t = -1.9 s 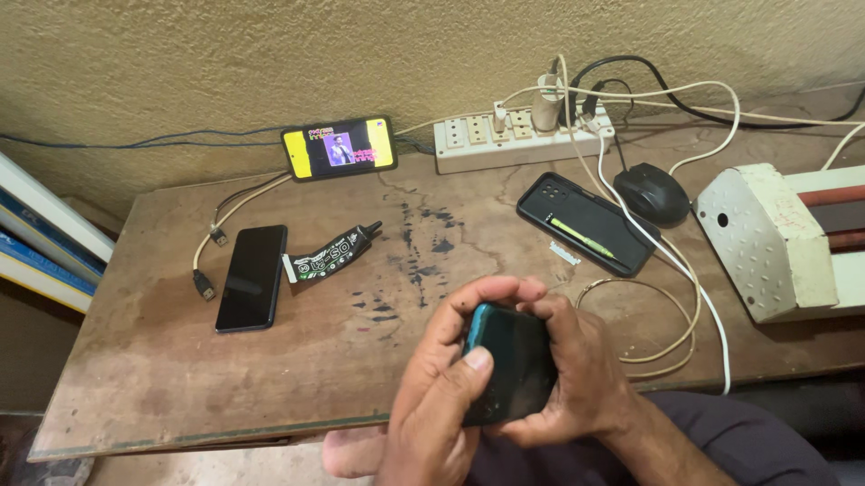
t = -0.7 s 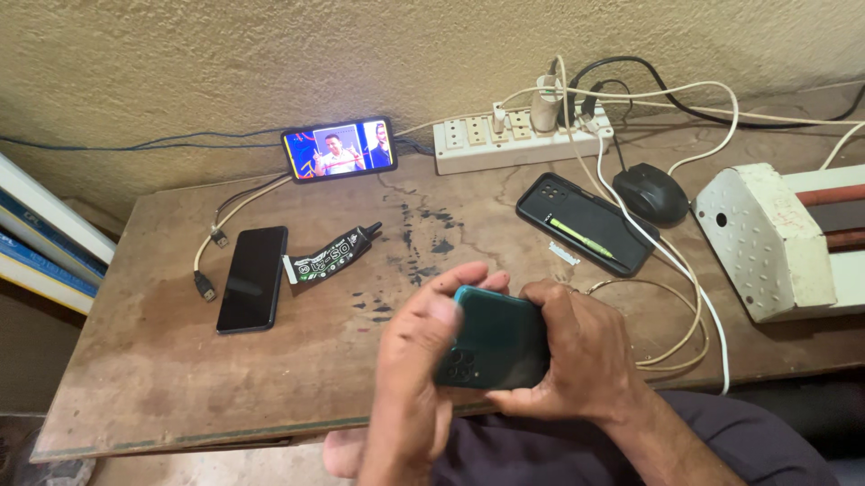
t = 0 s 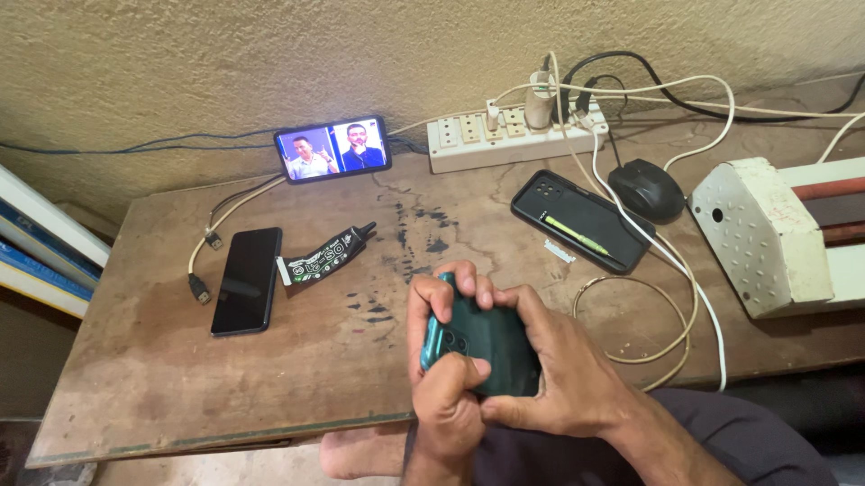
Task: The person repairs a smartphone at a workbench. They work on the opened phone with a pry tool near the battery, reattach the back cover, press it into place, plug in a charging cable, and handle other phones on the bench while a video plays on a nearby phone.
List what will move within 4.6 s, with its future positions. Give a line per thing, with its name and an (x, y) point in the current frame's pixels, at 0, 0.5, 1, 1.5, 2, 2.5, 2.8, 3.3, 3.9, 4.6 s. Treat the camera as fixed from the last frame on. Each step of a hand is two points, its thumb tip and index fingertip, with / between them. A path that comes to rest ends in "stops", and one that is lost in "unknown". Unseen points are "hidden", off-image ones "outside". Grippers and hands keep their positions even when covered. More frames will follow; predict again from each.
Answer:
teal smartphone: (489, 346) (484, 357) (484, 357) (480, 349) (480, 345) (458, 336) (443, 318) (417, 313) (418, 310) (409, 303)
left hand: (475, 374)/(448, 312) (468, 337)/(440, 295) (480, 327)/(449, 293) (415, 279)/(449, 287) (398, 278)/(445, 294) (423, 266)/(404, 260) (465, 326)/(415, 272) (439, 313)/(359, 296) (449, 310)/(362, 287) (454, 314)/(448, 280)
right hand: (481, 410)/(496, 300) (496, 321)/(490, 328) (492, 317)/(487, 335) (484, 320)/(489, 323) (471, 325)/(494, 335) (494, 346)/(467, 324) (503, 338)/(489, 305) (480, 370)/(482, 348) (490, 358)/(475, 333) (475, 347)/(473, 331)

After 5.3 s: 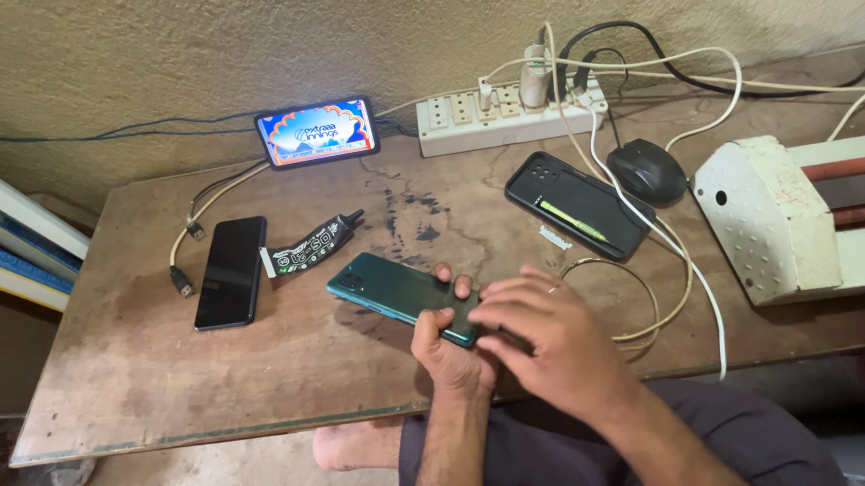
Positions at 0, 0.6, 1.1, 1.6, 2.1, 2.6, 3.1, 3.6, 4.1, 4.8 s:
teal smartphone: (403, 296) (403, 293) (401, 293) (403, 293) (405, 295) (406, 288) (426, 275) (428, 268) (449, 261) (517, 262)
left hand: (445, 313)/(443, 274) (452, 313)/(444, 272) (444, 317)/(439, 275) (441, 321)/(434, 274) (441, 325)/(426, 274) (472, 323)/(441, 269) (510, 313)/(480, 271) (530, 319)/(518, 280) (533, 321)/(533, 290) (554, 311)/(465, 245)
right hand: (484, 345)/(477, 317) (466, 342)/(481, 295) (478, 342)/(471, 326) (477, 339)/(483, 296) (520, 315)/(517, 264) (496, 322)/(495, 307) (454, 344)/(462, 289) (443, 304)/(454, 247) (426, 265)/(430, 196) (508, 260)/(467, 188)

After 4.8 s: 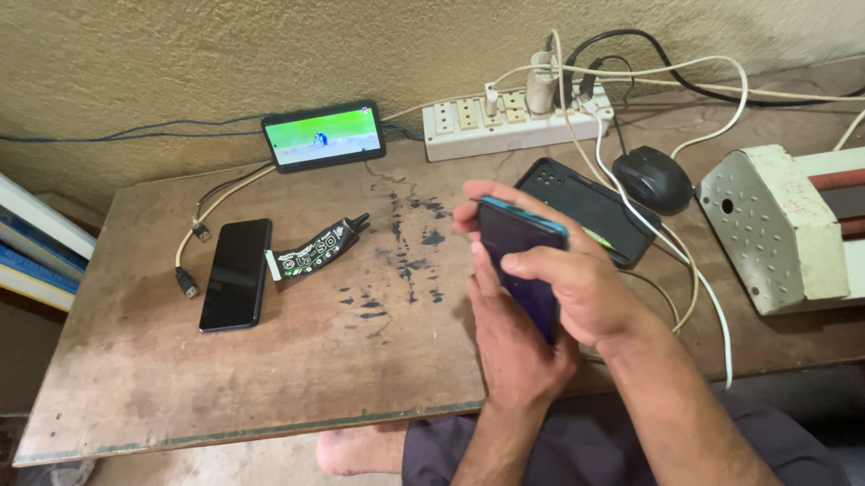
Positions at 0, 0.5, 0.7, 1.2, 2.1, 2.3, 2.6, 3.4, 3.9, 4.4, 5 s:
teal smartphone: (522, 267) (553, 262) (558, 265) (558, 264) (511, 269) (488, 269) (492, 266) (506, 260) (504, 254) (463, 272) (432, 279)
left hand: (558, 317)/(469, 249) (571, 323)/(487, 241) (576, 323)/(492, 243) (586, 332)/(502, 250) (564, 321)/(482, 253) (551, 321)/(473, 255) (557, 316)/(484, 257) (560, 322)/(487, 241) (566, 292)/(476, 245) (532, 303)/(457, 249) (489, 312)/(440, 253)
right hand: (514, 265)/(473, 193) (550, 263)/(504, 176) (556, 264)/(506, 178) (551, 282)/(507, 177) (638, 225)/(489, 177) (553, 249)/(473, 201) (485, 291)/(481, 214) (557, 254)/(513, 238) (539, 312)/(556, 292) (561, 286)/(553, 278) (524, 347)/(516, 330)

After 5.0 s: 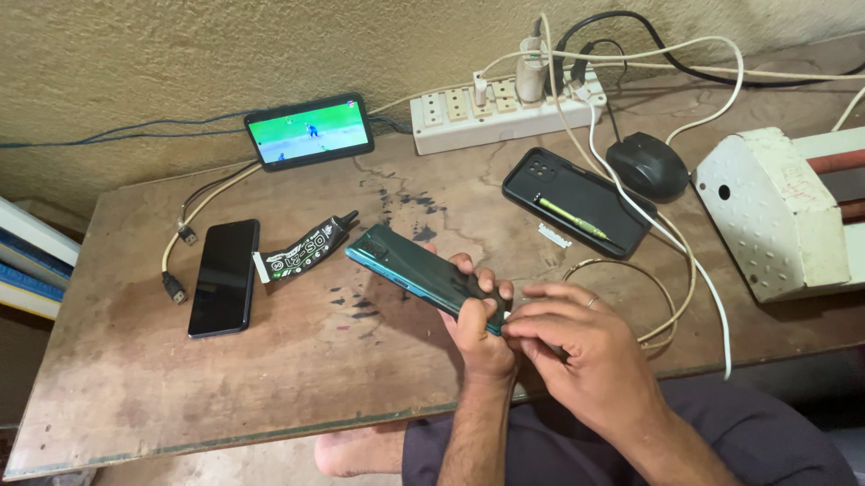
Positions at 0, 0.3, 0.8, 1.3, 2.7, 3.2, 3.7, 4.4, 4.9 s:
teal smartphone: (426, 275) (422, 274) (423, 276) (422, 279) (421, 280) (445, 276) (467, 269) (468, 272) (464, 282)
left hand: (485, 307)/(434, 249) (485, 310)/(435, 248) (468, 307)/(439, 245) (461, 309)/(439, 244) (489, 294)/(434, 250) (471, 291)/(443, 257) (513, 293)/(484, 258) (522, 295)/(481, 263) (513, 306)/(494, 274)
right hand: (521, 341)/(512, 324) (524, 347)/(504, 330) (508, 339)/(490, 319) (505, 343)/(486, 325) (510, 318)/(504, 312) (520, 309)/(533, 295) (547, 310)/(539, 264) (547, 307)/(548, 279) (545, 317)/(548, 292)

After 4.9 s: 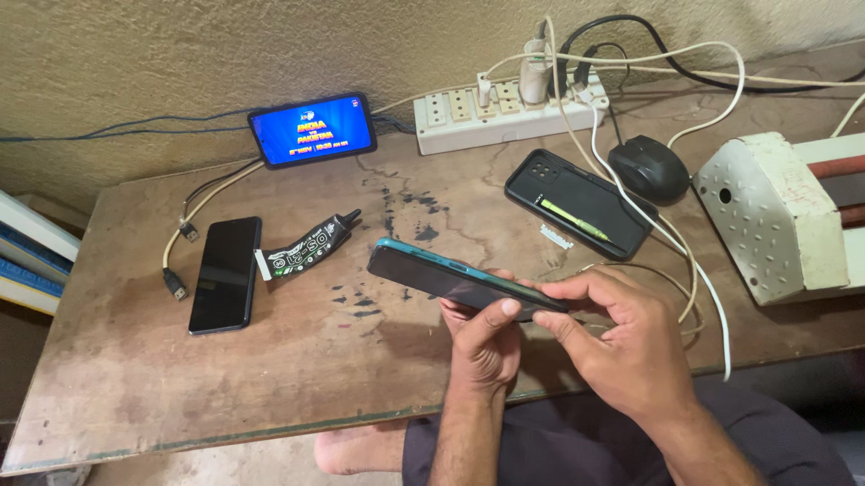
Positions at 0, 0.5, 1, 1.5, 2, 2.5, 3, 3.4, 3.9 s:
teal smartphone: (465, 282) (460, 291) (462, 287) (475, 266) (465, 277) (466, 293) (470, 295) (466, 294) (477, 277)
left hand: (513, 306)/(495, 275) (503, 318)/(466, 283) (507, 314)/(472, 275) (523, 295)/(498, 263) (511, 301)/(452, 238) (496, 314)/(468, 276) (493, 316)/(467, 281) (493, 317)/(467, 280) (503, 294)/(477, 254)
right hand: (545, 318)/(548, 293) (534, 329)/(540, 303) (536, 324)/(546, 303) (546, 307)/(551, 283) (540, 309)/(543, 293) (541, 318)/(538, 289) (554, 328)/(508, 291) (543, 325)/(511, 291) (546, 309)/(530, 272)

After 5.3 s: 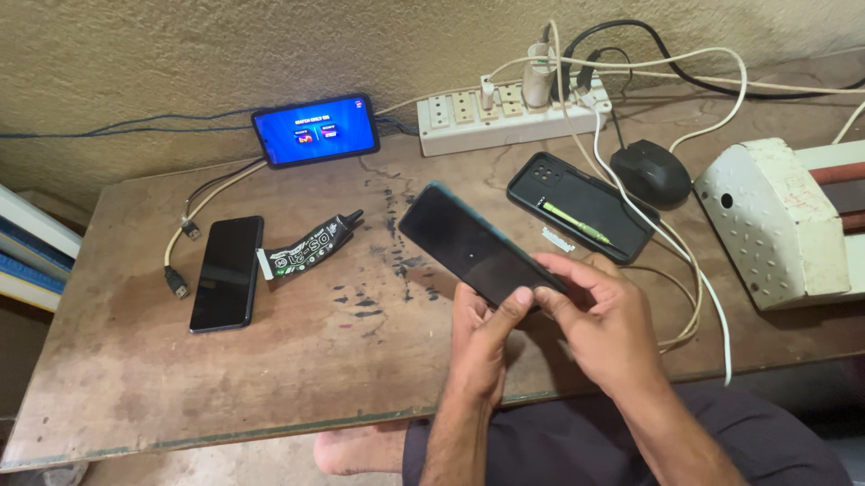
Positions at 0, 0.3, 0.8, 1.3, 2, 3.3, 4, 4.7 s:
teal smartphone: (480, 251) (439, 294) (420, 299) (413, 299) (419, 301) (429, 291) (444, 290) (444, 287)
left hand: (523, 299)/(502, 267) (508, 306)/(467, 279) (486, 312)/(444, 264) (474, 323)/(453, 272) (453, 339)/(455, 275) (478, 330)/(472, 270) (510, 326)/(512, 308) (508, 322)/(501, 290)
right hand: (539, 295)/(537, 258) (522, 323)/(502, 284) (501, 340)/(526, 285) (485, 348)/(531, 243) (516, 322)/(517, 287) (528, 315)/(504, 303) (392, 208)/(400, 214) (369, 292)/(368, 222)

